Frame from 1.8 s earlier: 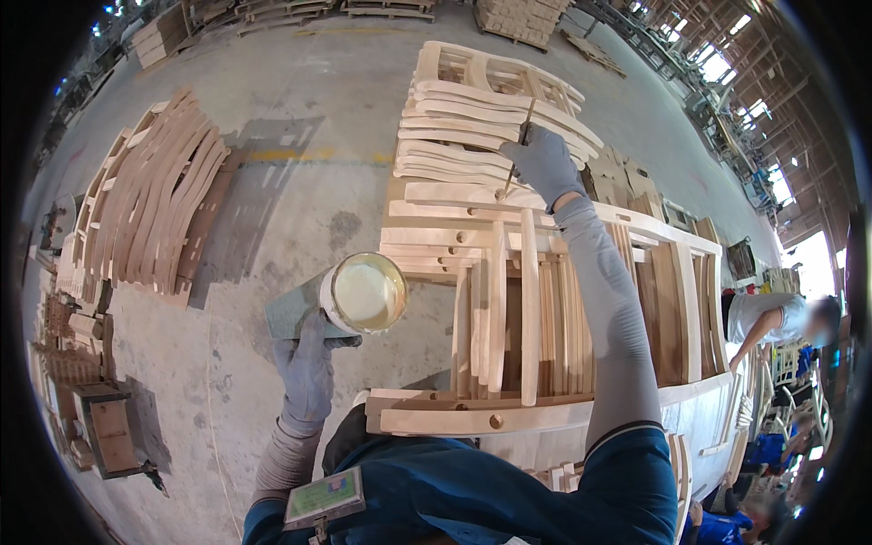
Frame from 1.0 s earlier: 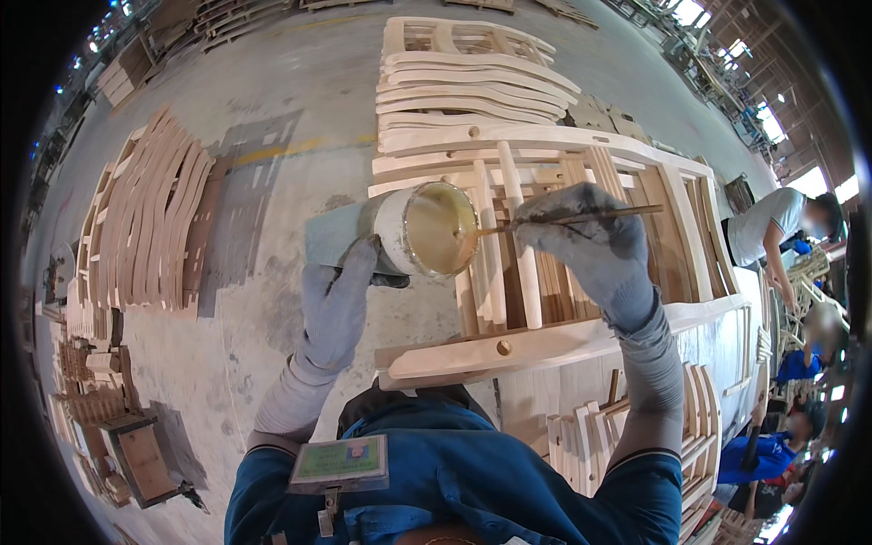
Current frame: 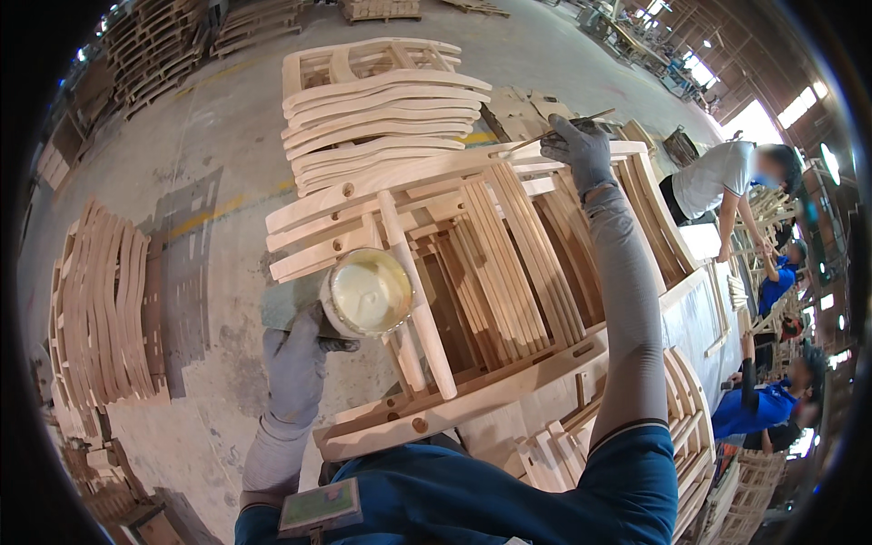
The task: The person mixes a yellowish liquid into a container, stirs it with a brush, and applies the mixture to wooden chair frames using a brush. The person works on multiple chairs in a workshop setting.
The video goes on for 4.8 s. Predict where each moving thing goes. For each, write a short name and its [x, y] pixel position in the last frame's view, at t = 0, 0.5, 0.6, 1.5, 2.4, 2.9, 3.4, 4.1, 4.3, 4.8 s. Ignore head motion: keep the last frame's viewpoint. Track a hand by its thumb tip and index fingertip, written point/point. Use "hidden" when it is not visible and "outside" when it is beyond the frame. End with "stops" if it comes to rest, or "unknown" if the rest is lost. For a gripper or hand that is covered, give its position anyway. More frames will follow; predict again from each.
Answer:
glue cup with grey-green sheet: [362, 294] [343, 285] [344, 287] [336, 293] [414, 351] [448, 373] [422, 358] [420, 351] [417, 353] [400, 391]
thin wooden glue brush: [553, 132] [541, 128] [543, 131] [526, 129] [529, 347] [617, 325] [625, 299] [620, 308] [634, 305] [636, 428]
left hand: [305, 311]/[324, 290] [290, 305]/[300, 285] [288, 307]/[299, 287] [280, 318]/[298, 296] [355, 360]/[374, 338] [383, 372]/[404, 342] [353, 364]/[374, 335] [349, 359]/[367, 330] [344, 361]/[362, 331] [326, 394]/[349, 365]
right hand: [557, 115]/[554, 122] [528, 120]/[531, 124] [519, 127]/[527, 127] [511, 127]/[516, 127] [556, 343]/[553, 323] [643, 309]/[625, 306] [614, 302]/[616, 301] [604, 320]/[607, 315] [612, 317]/[616, 312] [660, 351]/[664, 338]

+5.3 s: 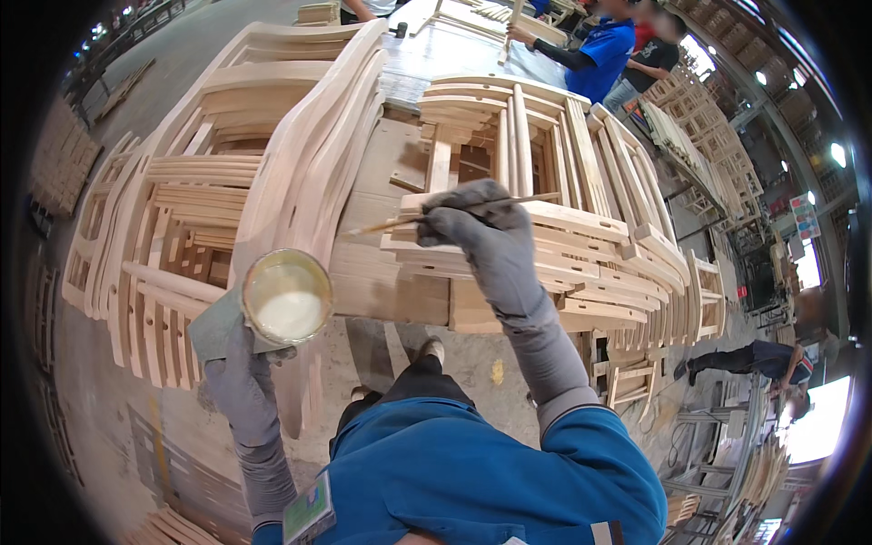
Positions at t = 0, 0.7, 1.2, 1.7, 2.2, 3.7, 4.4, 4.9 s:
glue cup with grey-green sheet: [282, 300] [513, 201] [518, 193] [445, 176] [403, 178] [459, 165] [452, 128] [438, 107]
thin wooden glue brush: [452, 214] [593, 224] [600, 224] [573, 184] [515, 171] [562, 182] [528, 120] [504, 86]
left hand: [234, 329]/[232, 304] [485, 214]/[482, 201] [490, 199]/[487, 188] [416, 182]/[416, 171] [370, 186]/[373, 177] [428, 172]/[429, 163] [429, 130]/[432, 129] [413, 108]/[417, 108]
right hand: [444, 216]/[448, 202] [587, 233]/[596, 220] [607, 239]/[616, 227] [562, 184]/[564, 181] [495, 180]/[507, 180] [549, 186]/[556, 173] [530, 111]/[526, 113] [520, 72]/[512, 77]

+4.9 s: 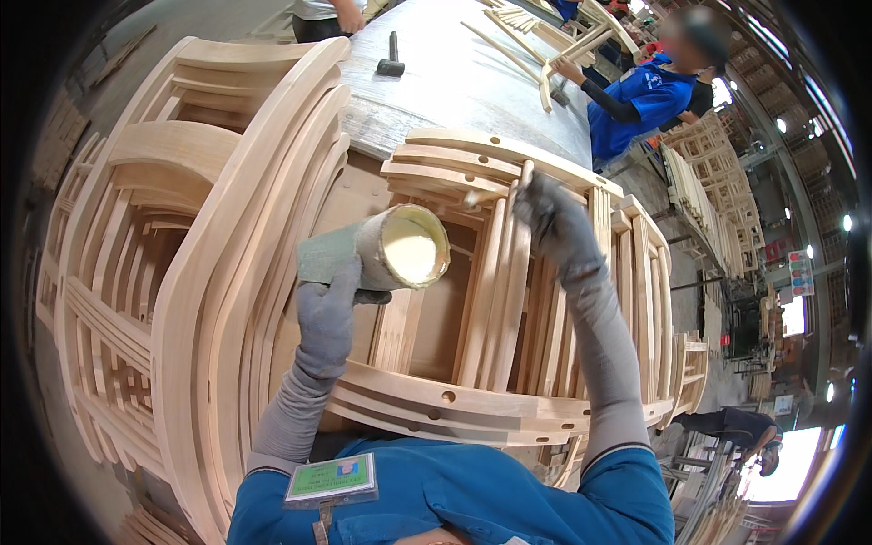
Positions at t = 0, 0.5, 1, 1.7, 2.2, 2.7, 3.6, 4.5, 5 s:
glue cup with grey-green sheet: [395, 248] [364, 246] [376, 242] [426, 251] [486, 290] [490, 267] [448, 250] [447, 249] [475, 274]
thin wooden glue brush: [515, 192] [524, 107] [509, 102] [588, 205] [597, 267] [636, 199] [627, 158] [633, 174] [663, 190]
left hand: [351, 258]/[363, 243] [319, 258]/[330, 238] [330, 250]/[340, 233] [377, 260]/[388, 236] [435, 297]/[451, 272] [446, 266]/[457, 248] [411, 248]/[419, 229] [407, 248]/[413, 229] [429, 275]/[438, 251]
right hand: [545, 173]/[531, 175] [509, 102]/[518, 110] [493, 106]/[502, 104] [571, 209]/[569, 200] [618, 261]/[600, 253] [647, 183]/[639, 190] [618, 150]/[624, 152] [625, 160]/[624, 166] [669, 186]/[662, 187]

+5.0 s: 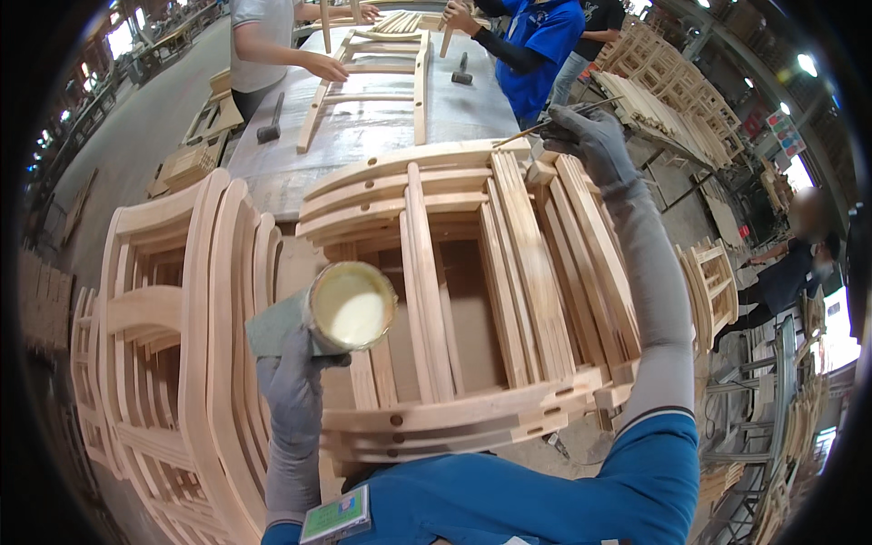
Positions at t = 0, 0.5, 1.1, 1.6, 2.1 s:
glue cup with grey-green sheet: [346, 308] [429, 395] [497, 415] [464, 410] [454, 417]
thin wooden glue brush: [556, 120] [583, 405] [614, 404] [635, 383] [610, 394]
left hand: [296, 327]/[308, 301] [374, 409]/[394, 384] [444, 424]/[462, 404] [407, 424]/[424, 402] [395, 435]/[413, 410]
right hand: [559, 112]/[555, 117] [551, 419]/[560, 398] [650, 389]/[631, 381] [638, 374]/[636, 371] [588, 399]/[600, 395]

